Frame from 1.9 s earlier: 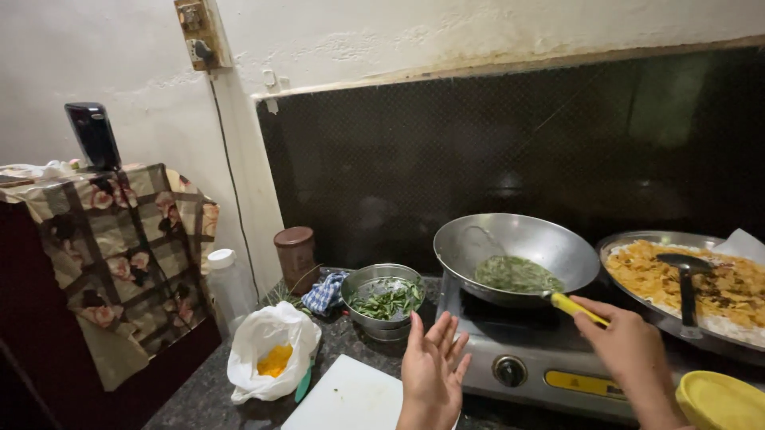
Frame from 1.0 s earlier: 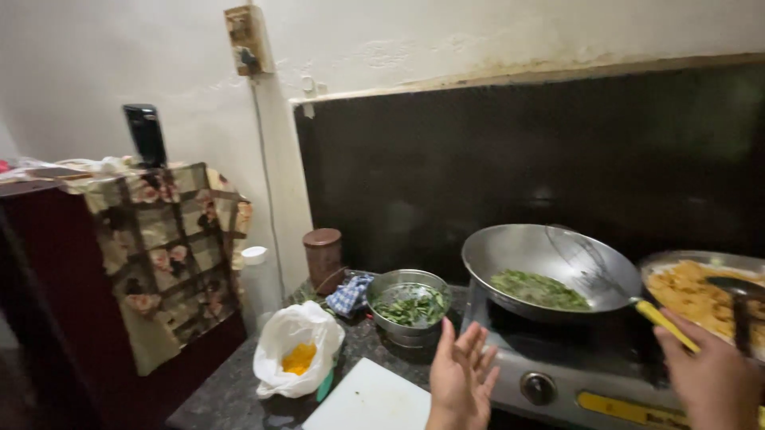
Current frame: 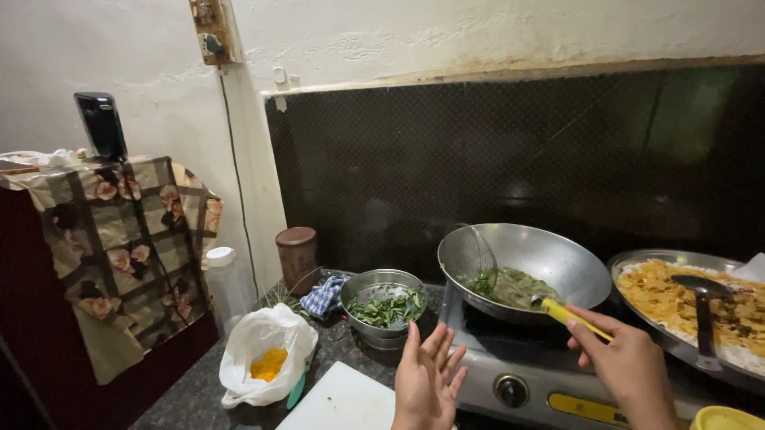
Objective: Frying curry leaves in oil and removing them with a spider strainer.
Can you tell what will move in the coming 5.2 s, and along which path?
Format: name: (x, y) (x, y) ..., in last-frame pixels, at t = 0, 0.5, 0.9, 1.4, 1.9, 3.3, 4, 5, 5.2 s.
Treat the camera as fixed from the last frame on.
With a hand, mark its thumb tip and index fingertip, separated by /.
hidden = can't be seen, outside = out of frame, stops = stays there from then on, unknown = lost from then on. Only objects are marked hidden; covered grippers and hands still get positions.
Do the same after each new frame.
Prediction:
wire spider strainer with yellow handle: (526, 299) (575, 296) (530, 286) (542, 289) (513, 279) (556, 288) (575, 285) (568, 290) (549, 287)
batch of oily fried curry leaves: (508, 287) (522, 290) (513, 293) (515, 293) (493, 288) (501, 275) (522, 279) (512, 283) (502, 281)
left hand: (409, 326)/(444, 328) (414, 324)/(448, 323) (413, 320)/(450, 323) (400, 288)/(441, 291) (363, 280)/(412, 264) (379, 284)/(425, 268) (388, 286)/(432, 268) stops
right hand: (572, 324)/(574, 307) (614, 323)/(616, 315) (571, 310)/(572, 299) (579, 315)/(584, 307) (545, 303)/(554, 292) (597, 317)/(605, 308) (616, 320)/(618, 306) (613, 322)/(616, 311) (596, 316)/(600, 306)

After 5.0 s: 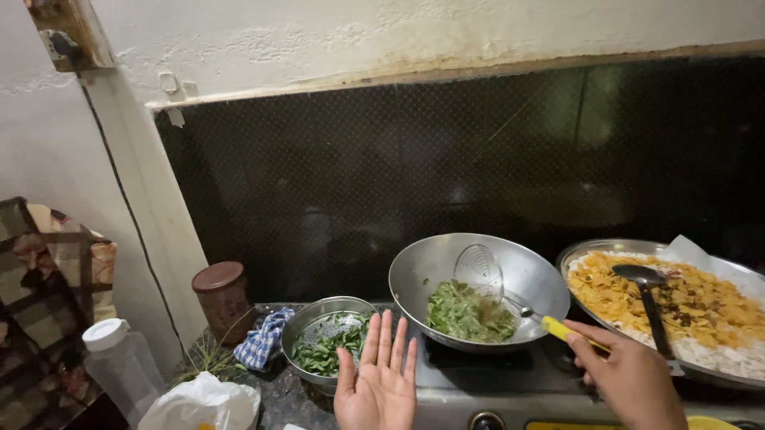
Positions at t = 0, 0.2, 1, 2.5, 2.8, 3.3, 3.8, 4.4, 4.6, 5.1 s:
wire spider strainer with yellow handle: (524, 311) (505, 312) (516, 322) (499, 313) (506, 325) (539, 320) (563, 308) (495, 315) (506, 310) (510, 318)
left hand: (339, 348)/(379, 315) (336, 348)/(377, 314) (333, 352)/(380, 318) (324, 353)/(375, 319) (322, 357)/(376, 325) (324, 357)/(376, 324) (324, 360)/(375, 328) (342, 360)/(389, 335) (366, 361)/(414, 341) (454, 389)/(463, 386)
right hand: (573, 342)/(571, 326) (557, 341)/(558, 326) (574, 357)/(567, 343) (561, 344)/(561, 330) (556, 356)/(555, 343) (587, 359)/(584, 339) (608, 350)/(610, 332) (538, 347)/(537, 329) (550, 350)/(547, 329) (563, 352)/(560, 329)

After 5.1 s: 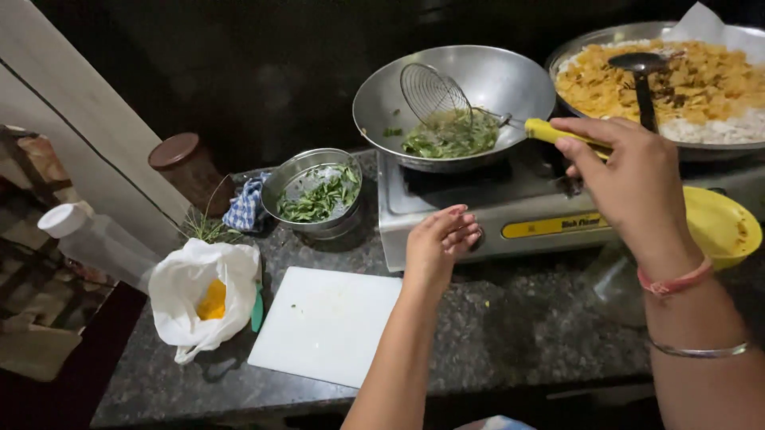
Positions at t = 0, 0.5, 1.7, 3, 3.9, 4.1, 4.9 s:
wire spider strainer with yellow handle: (503, 119) (503, 116) (507, 126) (474, 139) (543, 100) (533, 105) (529, 134)
batch of oily fried curry leaves: (452, 135) (457, 134) (457, 134) (437, 147) (443, 147) (438, 146) (448, 145)
left hand: (450, 212)/(459, 209) (485, 233)/(479, 251) (454, 221)/(465, 244) (332, 195)/(369, 182) (332, 202)/(370, 189) stops
right hand: (561, 143)/(558, 121) (560, 139)/(552, 119) (576, 146)/(568, 129) (538, 161)/(533, 145) (592, 142)/(595, 120) (581, 137)/(589, 114) (605, 152)/(597, 136)

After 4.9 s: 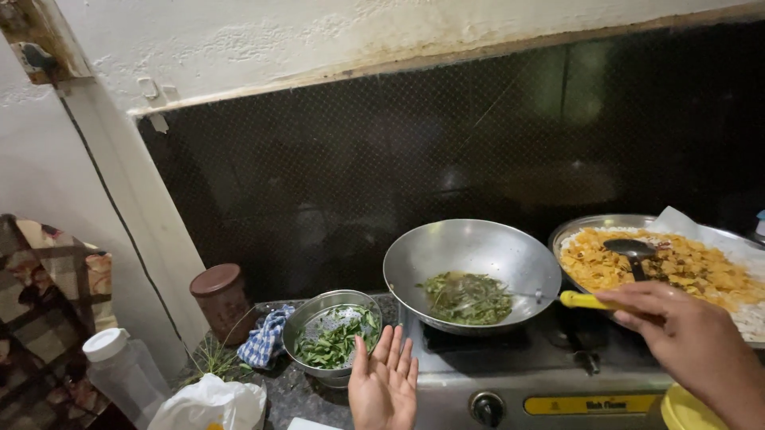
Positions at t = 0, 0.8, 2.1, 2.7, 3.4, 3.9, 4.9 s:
left hand: (355, 341)/(391, 329) (360, 342)/(397, 331) (367, 344)/(405, 333) (367, 345)/(404, 341) (371, 346)/(407, 340) (371, 346)/(407, 342) (364, 345)/(403, 341)
right hand: (611, 321)/(601, 305) (645, 327)/(619, 298) (606, 314)/(600, 305) (601, 319)/(596, 308) (610, 316)/(608, 309) (617, 323)/(612, 314) (609, 346)/(609, 331)

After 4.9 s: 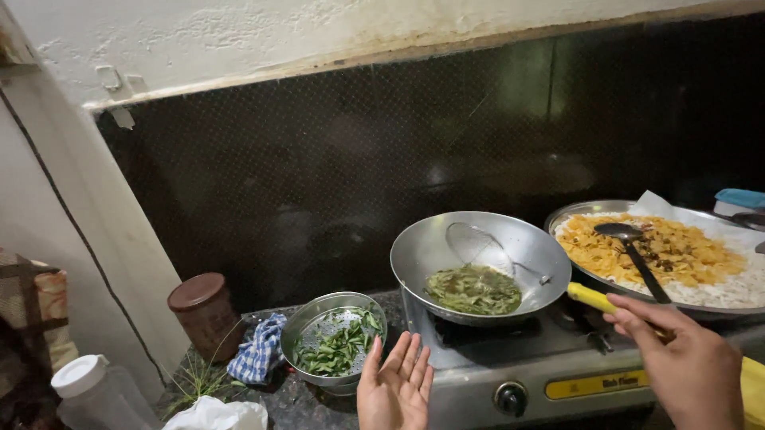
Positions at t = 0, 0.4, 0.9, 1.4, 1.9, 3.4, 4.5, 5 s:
wire spider strainer with yellow handle: (545, 279) (531, 287) (512, 285) (520, 284) (530, 290) (527, 274) (514, 277) (553, 256)
batch of oily fried curry leaves: (472, 289) (476, 287) (464, 289) (470, 290) (475, 288) (478, 282) (478, 286) (491, 283)
left hand: (374, 343)/(410, 336) (380, 345)/(417, 338) (378, 343)/(412, 328) (382, 343)/(412, 332) (385, 346)/(414, 335) (391, 354)/(419, 341) stops
right hand: (620, 318)/(615, 306) (614, 322)/(609, 308) (582, 306)/(579, 295) (580, 301)/(573, 286) (583, 300)/(580, 292) (592, 307)/(580, 291) (565, 303)/(559, 292) (609, 294)/(599, 277)

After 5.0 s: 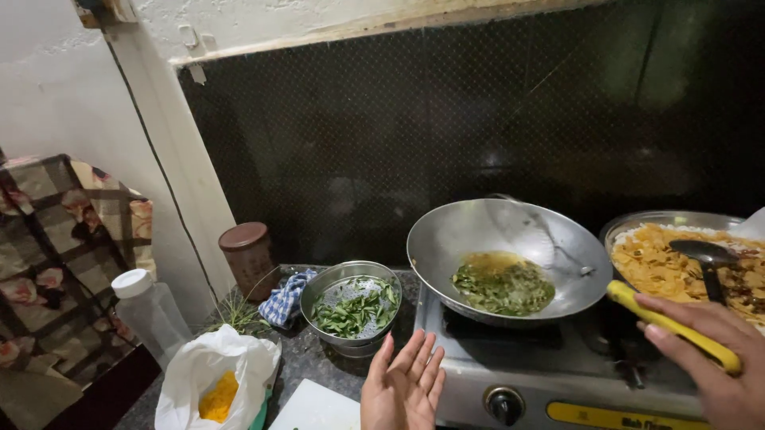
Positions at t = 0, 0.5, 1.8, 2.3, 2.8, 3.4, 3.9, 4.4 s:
wire spider strainer with yellow handle: (587, 271) (583, 291) (534, 293) (524, 309) (567, 299) (596, 283) (599, 294) (590, 297)
batch of oily fried curry leaves: (502, 287) (494, 286) (466, 282) (490, 291) (507, 287) stops
left hand: (386, 339)/(423, 335) (385, 340)/(423, 333) (383, 346)/(420, 342) (385, 346)/(423, 340) (388, 344)/(425, 342) (496, 374)/(488, 378) (512, 405)/(512, 414) (512, 402)/(505, 401)
right hand: (647, 329)/(641, 307) (645, 332)/(640, 310) (626, 342)/(606, 327) (606, 365)/(593, 343) (625, 355)/(620, 332) (665, 341)/(657, 314) (672, 350)/(661, 331) (662, 357)/(656, 336)

